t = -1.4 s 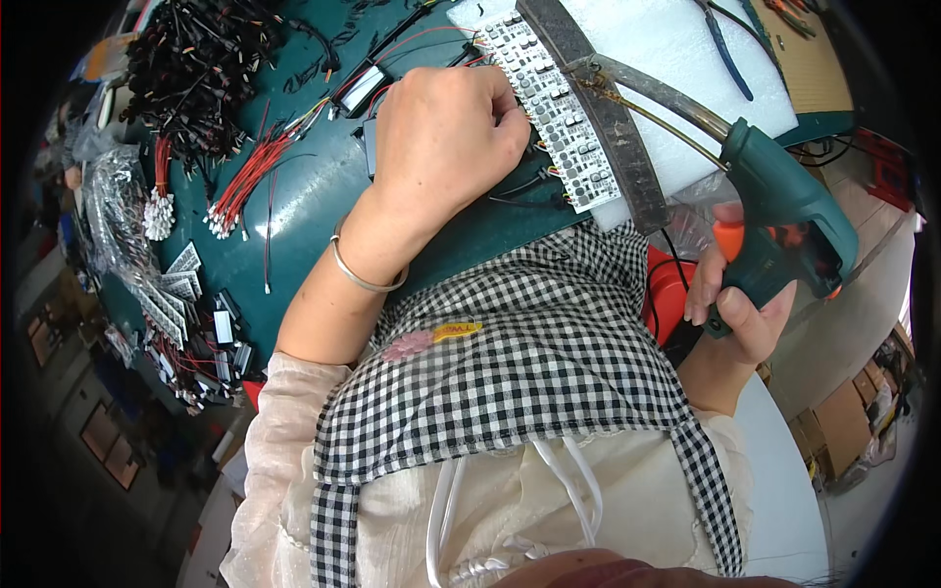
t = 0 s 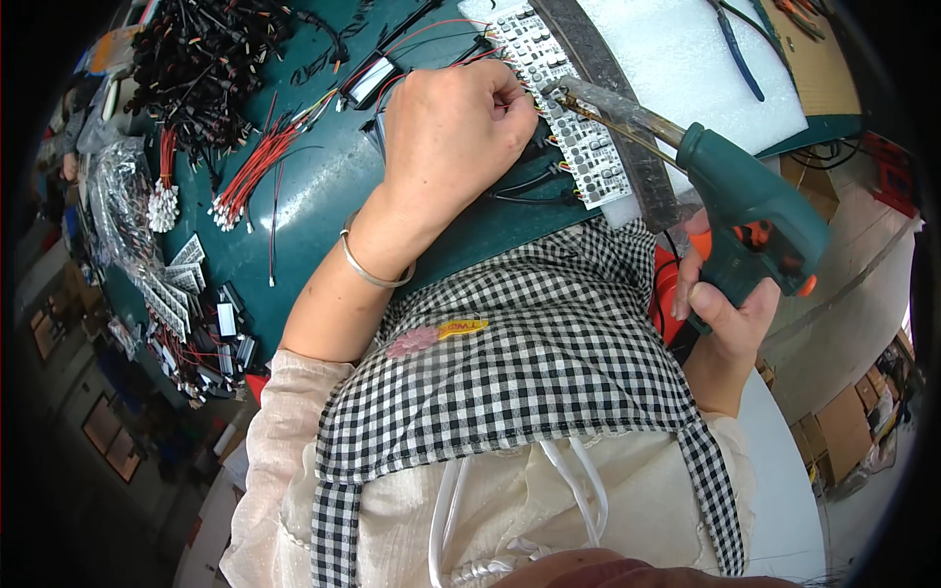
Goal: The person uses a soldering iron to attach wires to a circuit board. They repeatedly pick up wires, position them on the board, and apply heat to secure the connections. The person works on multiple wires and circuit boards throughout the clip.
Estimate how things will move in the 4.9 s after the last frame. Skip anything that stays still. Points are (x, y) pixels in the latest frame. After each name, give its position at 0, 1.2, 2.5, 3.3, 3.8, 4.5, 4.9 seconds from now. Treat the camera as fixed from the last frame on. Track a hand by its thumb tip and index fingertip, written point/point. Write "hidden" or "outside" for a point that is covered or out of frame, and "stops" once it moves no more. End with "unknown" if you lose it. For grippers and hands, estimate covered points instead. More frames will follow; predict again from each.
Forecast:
green soldering gun: (738, 198) (745, 188) (815, 175) (774, 92) (790, 96) (795, 112) (792, 109)
small black and silver housing: hidden hidden outside (650, 166) (663, 171) (671, 189) (664, 194)
red and black wire with white plug: (273, 218) (273, 218) (273, 218) (273, 218) (313, 172) (597, 193) (598, 190)
left hand: (517, 99)/(505, 98) (516, 97)/(508, 95) outside (385, 151)/(362, 140) (312, 173)/(313, 171) (566, 188)/(563, 187) (569, 191)/(569, 182)
right hand: (689, 290)/(713, 203) (707, 281)/(717, 193) (762, 267)/(767, 170) (635, 210)/(714, 94) (661, 205)/(733, 85) (686, 227)/(732, 95) (671, 227)/(725, 95)

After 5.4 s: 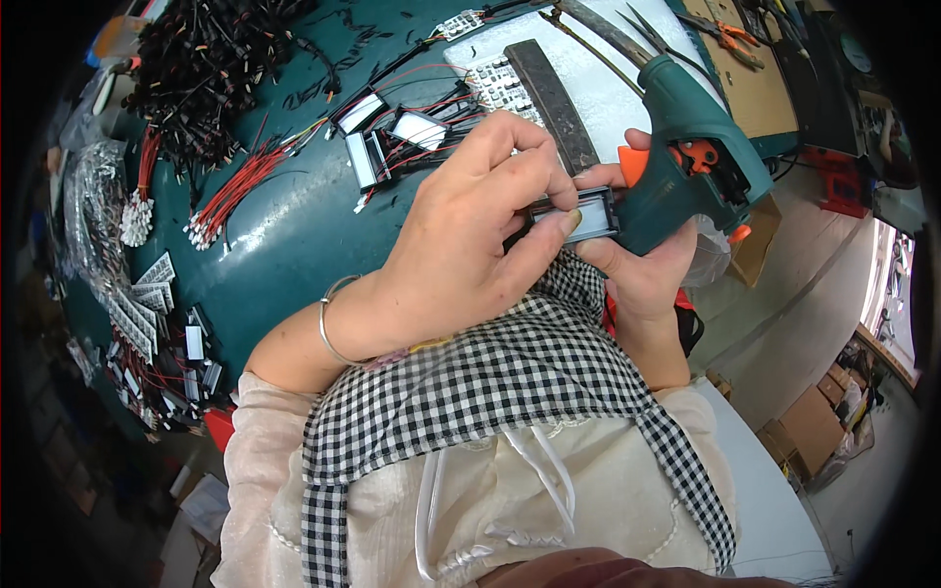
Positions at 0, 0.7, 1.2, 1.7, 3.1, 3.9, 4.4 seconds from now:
green soldering gun: (687, 132) (684, 140) (643, 148) (677, 133) (697, 261) (687, 247) (682, 242)
small black and silver housing: (584, 218) (583, 222) (510, 216) hidden hidden hidden hidden
red and black wire with white plug: (556, 209) (567, 215) (595, 197) (581, 205) (509, 158) stops
left hand: (553, 219)/(563, 201) (559, 227)/(570, 205) (563, 206)/(566, 200) (552, 213)/(550, 205) (498, 160)/(487, 153) stops
right hand: (575, 247)/(635, 130) (582, 251)/(631, 135) (545, 241)/(584, 167) (584, 212)/(626, 135) (662, 332)/(664, 259) (652, 317)/(653, 255) (653, 308)/(658, 246)

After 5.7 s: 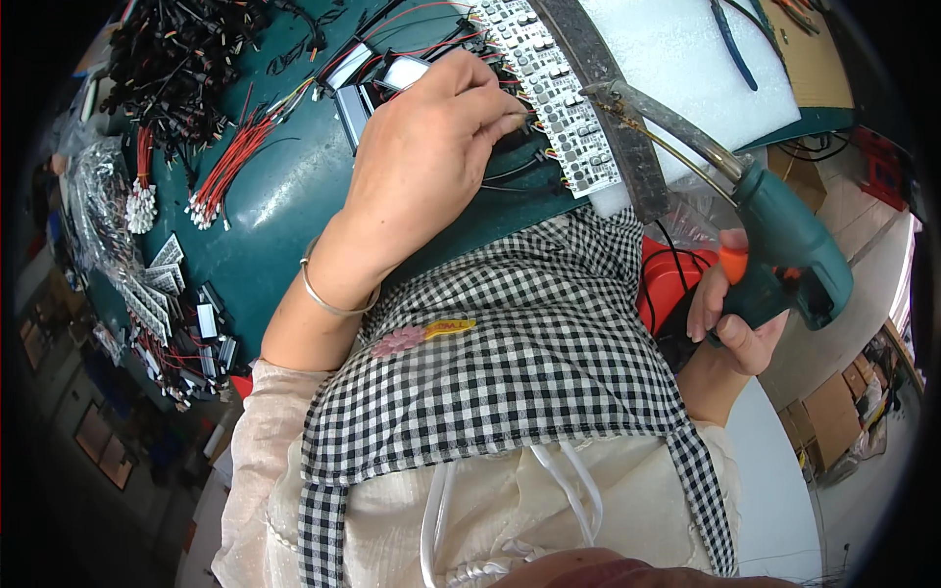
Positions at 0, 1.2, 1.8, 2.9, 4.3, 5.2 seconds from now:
green soldering gun: (779, 228) (738, 228) (731, 236) (797, 201) (814, 170) (789, 77)
red and black wire with white plug: (526, 116) (534, 119) (534, 119) (422, 148) stops
left hand: (502, 120)/(512, 105) (520, 116)/(510, 115) (518, 117)/(512, 115) (444, 139)/(466, 117) outside (382, 183)/(374, 165)
right hand: (728, 320)/(732, 219) (693, 317)/(711, 235) (673, 324)/(702, 250) (740, 304)/(738, 185) (753, 270)/(757, 164) (677, 228)/(728, 84)

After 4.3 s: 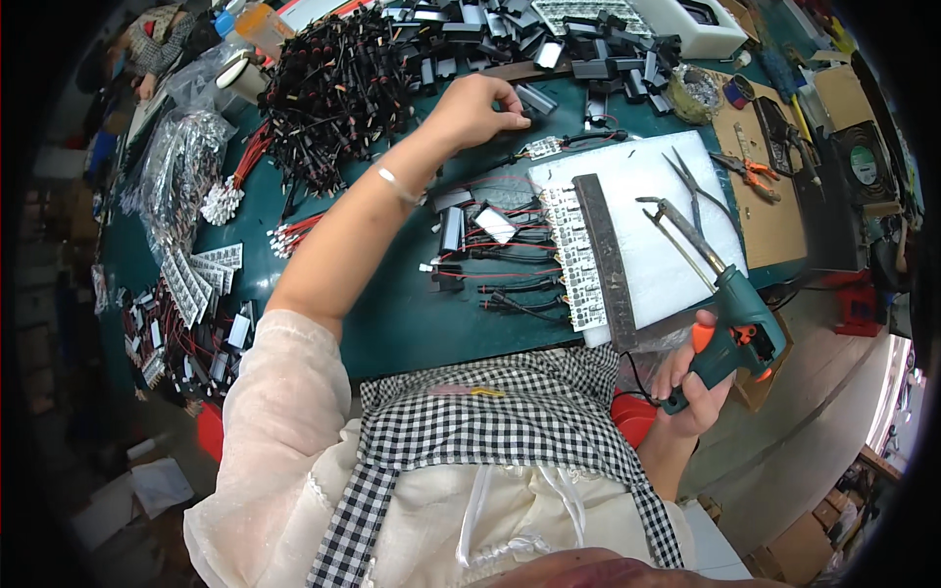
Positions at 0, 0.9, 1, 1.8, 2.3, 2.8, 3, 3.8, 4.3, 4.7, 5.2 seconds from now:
green soldering gun: (740, 306) (714, 249) (733, 253) (733, 269) (738, 269) (737, 279) (734, 276) (732, 275) (730, 276) (721, 270) (705, 276)
small black and silver housing: hidden (633, 319) (647, 321) (641, 344) (631, 330) (647, 326) (642, 324) (636, 323) (634, 323) (618, 325) (600, 329)
red and black wire with white plug: hidden (321, 243) (321, 243) (364, 261) (405, 275) (567, 318) (567, 315) (566, 310) (565, 311) (582, 315) (617, 317)
left hand: (522, 124)/(510, 113) (469, 285)/(472, 271) (342, 241)/(328, 240) (368, 264)/(355, 259) (415, 263)/(419, 259) (576, 318)/(571, 322) (579, 316)/(572, 318) (580, 308)/(569, 310) (581, 310)/(574, 308) (591, 328)/(603, 291) (594, 309)/(594, 309)
right hand: (692, 375)/(703, 310) (640, 339)/(686, 258) (652, 340)/(704, 259) (643, 361)/(701, 275) (641, 345)/(698, 267) (662, 339)/(702, 269) (657, 339)/(698, 268) (653, 339)/(695, 266) (649, 340)/(693, 268) (634, 345)/(683, 266) (595, 349)/(654, 275)

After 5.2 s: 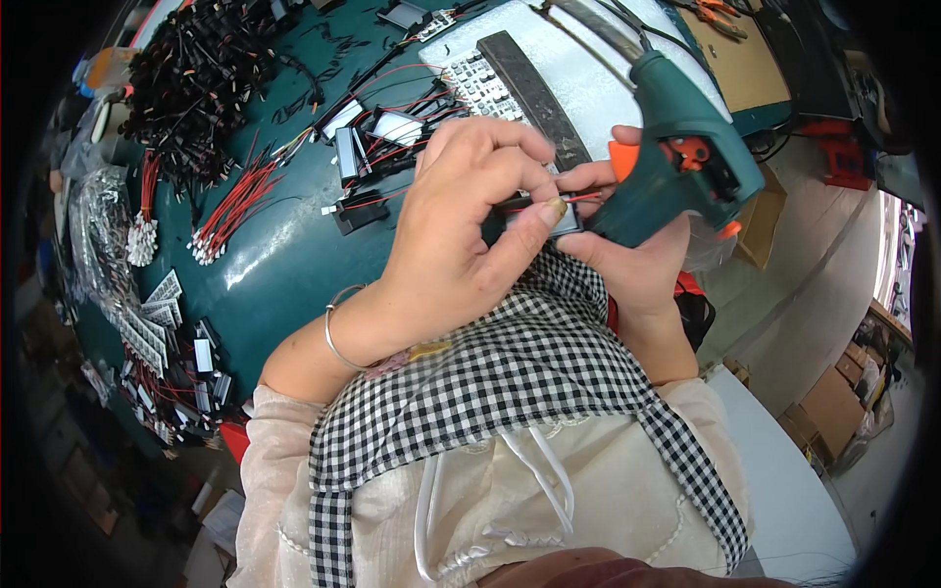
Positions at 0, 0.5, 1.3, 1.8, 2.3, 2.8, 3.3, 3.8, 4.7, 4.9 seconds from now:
green soldering gun: (681, 121) (683, 108) (709, 189) (705, 257) (688, 250) (682, 269) (707, 246) (692, 246) (722, 227) (714, 226)
red and black wire with white plug: (568, 198) (558, 199) (498, 174) (493, 182) stops
left hand: (538, 194)/(538, 194) (533, 212)/(528, 206) (496, 176)/(484, 172) (499, 180)/(488, 181) stops
right hand: (557, 245)/(611, 132) (583, 198)/(620, 119) (652, 272)/(663, 190) (670, 338)/(665, 261) (652, 330)/(662, 262) (641, 336)/(658, 272) (665, 321)/(678, 245) (655, 326)/(672, 259) (688, 313)/(691, 233) (683, 315)/(692, 228)

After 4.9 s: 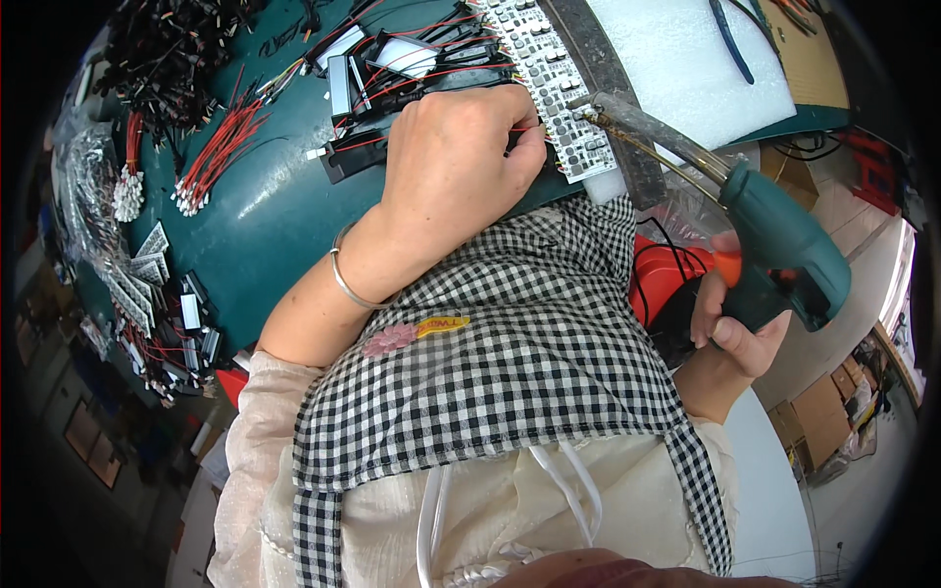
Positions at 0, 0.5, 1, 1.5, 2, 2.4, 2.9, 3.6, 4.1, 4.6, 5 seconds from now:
green soldering gun: (773, 229) (755, 232) (746, 229) (743, 229) (798, 211) (782, 159) (803, 171) (819, 165) (780, 102) (787, 94) (786, 93)
red and black wire with white plug: (522, 131) (518, 126) (519, 127) (519, 127) (521, 128) (530, 128) (429, 143) (433, 133) stops
small black and silver housing: hidden hidden hidden hidden hidden hidden outside outside (596, 189) (608, 188) (609, 193)
red and black wire with white plug: hidden hidden hidden hidden hidden hidden hidden hidden (193, 199) (222, 179) (221, 183)
left hand: (530, 126)/(521, 125) (524, 122)/(517, 122) (522, 123)/(515, 122) (520, 123)/(516, 124) (521, 122)/(514, 122) (523, 128)/(514, 123) (382, 156)/(379, 132) outside (421, 174)/(403, 140) (213, 204)/(201, 203) (207, 217)/(198, 226)
right hand: (725, 323)/(746, 222) (704, 321)/(731, 233) (698, 320)/(724, 230) (698, 318)/(728, 226) (736, 315)/(732, 195) (724, 282)/(703, 145) (744, 271)/(739, 151) (731, 253)/(758, 146) (626, 216)/(707, 93) (646, 217)/(720, 81) (643, 217)/(720, 83)

